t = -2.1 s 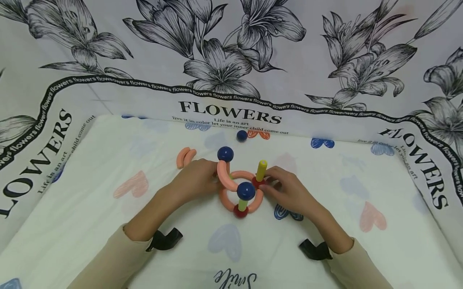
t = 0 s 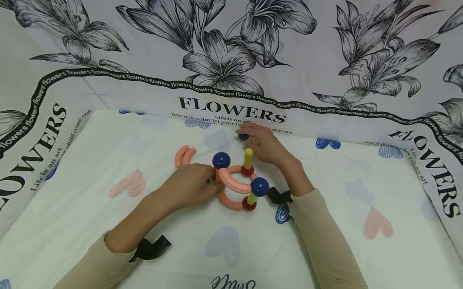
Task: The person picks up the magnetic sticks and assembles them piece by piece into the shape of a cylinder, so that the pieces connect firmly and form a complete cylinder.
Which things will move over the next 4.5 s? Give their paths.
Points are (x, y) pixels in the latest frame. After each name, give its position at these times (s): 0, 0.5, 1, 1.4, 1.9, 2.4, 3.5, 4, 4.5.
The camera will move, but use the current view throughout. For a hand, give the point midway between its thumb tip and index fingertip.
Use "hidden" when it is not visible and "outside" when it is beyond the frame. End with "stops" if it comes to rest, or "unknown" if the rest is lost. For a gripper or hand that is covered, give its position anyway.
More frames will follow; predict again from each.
blue magnetic ball: (243, 135) (249, 138) (254, 125) (258, 136) (251, 147) (255, 145) stops
right hand: (236, 138) (240, 138) (248, 128) (251, 142) (244, 152) (249, 147) (249, 146) (266, 140) (275, 170)

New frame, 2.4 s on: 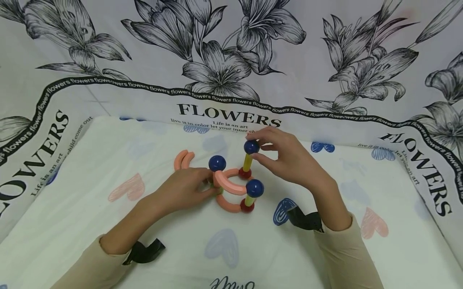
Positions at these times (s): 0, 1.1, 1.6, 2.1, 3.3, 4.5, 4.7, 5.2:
magnetic stick and ball assembly with pink ring base: (235, 184) (235, 184) (236, 181) (236, 180) (238, 179) (243, 177) stops
right hand: (246, 149) (246, 148) (261, 142) (271, 170) (244, 201) (252, 194) stops

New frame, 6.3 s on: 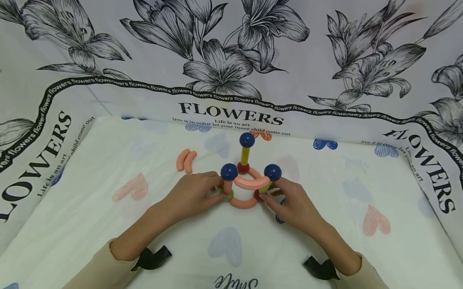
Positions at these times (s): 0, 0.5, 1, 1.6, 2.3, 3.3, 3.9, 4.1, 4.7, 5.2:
curved pink magnetic stick: (189, 161) (189, 161) (191, 156) (200, 158) (214, 135) (227, 145) stops
left hand: (223, 198) (209, 188) (182, 164) (195, 157) (212, 135) (225, 142) (228, 141) (227, 139) (238, 163) (245, 166)

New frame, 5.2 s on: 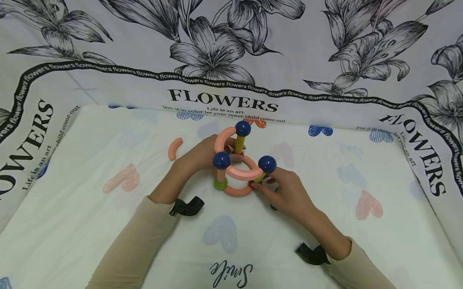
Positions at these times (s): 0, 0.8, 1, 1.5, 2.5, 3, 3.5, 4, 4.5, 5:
magnetic stick and ball assembly with pink ring base: (241, 166) (240, 165) (240, 165) (241, 165) (245, 168) (245, 169) (246, 169) (249, 164) (252, 163) (255, 161)
blue magnetic ball: (243, 128) (241, 126) (241, 127) (234, 129) (227, 139) (227, 141) (226, 143) (225, 158) (231, 163) (235, 157)
curved pink magnetic stick: (222, 136) (221, 135) (221, 136) (219, 143) (225, 163) (225, 163) (227, 166) (245, 175) (254, 175) (258, 169)
left hand: (238, 156) (237, 157) (236, 158) (230, 158) (223, 165) (222, 166) (221, 168) (226, 178) (225, 184) (228, 184)
right hand: (248, 181) (247, 184) (248, 184) (250, 177) (251, 191) (235, 202) (238, 201) (256, 191) (259, 179) (259, 180)

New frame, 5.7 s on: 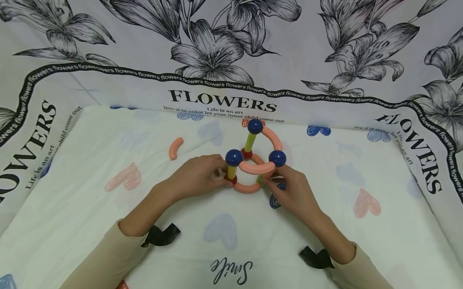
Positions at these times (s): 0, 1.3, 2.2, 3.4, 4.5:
curved pink magnetic stick: (174, 147) (174, 147) (175, 148) (206, 135) (231, 138)
left hand: (227, 182) (218, 175) (170, 144) (206, 131) (231, 135)

